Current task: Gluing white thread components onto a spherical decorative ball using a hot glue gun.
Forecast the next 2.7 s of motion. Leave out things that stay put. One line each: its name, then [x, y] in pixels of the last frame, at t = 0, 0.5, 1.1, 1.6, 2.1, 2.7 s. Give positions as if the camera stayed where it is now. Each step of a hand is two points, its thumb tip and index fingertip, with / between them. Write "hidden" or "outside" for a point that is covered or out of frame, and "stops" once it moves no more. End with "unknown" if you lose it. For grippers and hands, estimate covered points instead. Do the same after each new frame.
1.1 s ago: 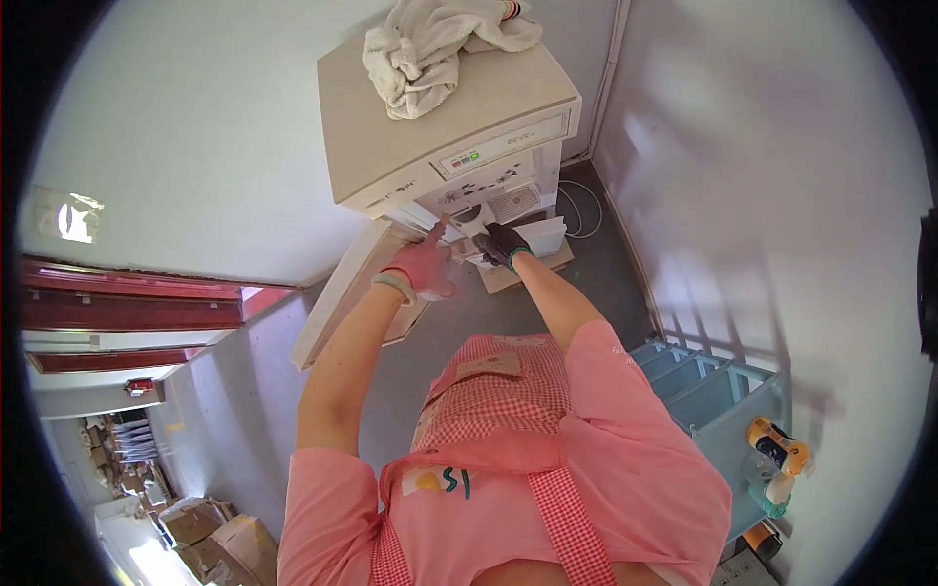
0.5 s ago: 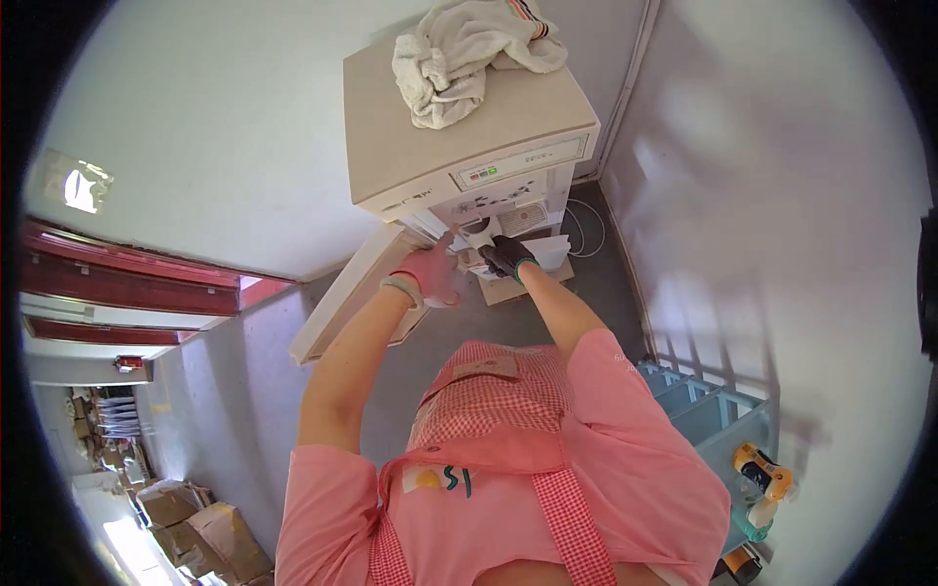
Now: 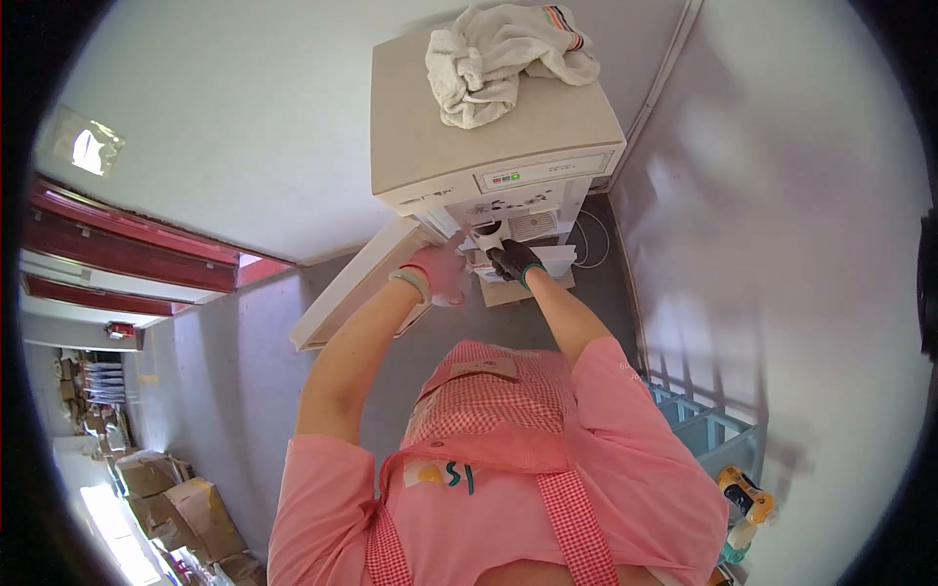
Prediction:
left hand: [453, 303]/[456, 270] [456, 304]/[456, 270] [455, 304]/[457, 267] [453, 308]/[468, 244] [456, 307]/[462, 275] [465, 310]/[469, 263]

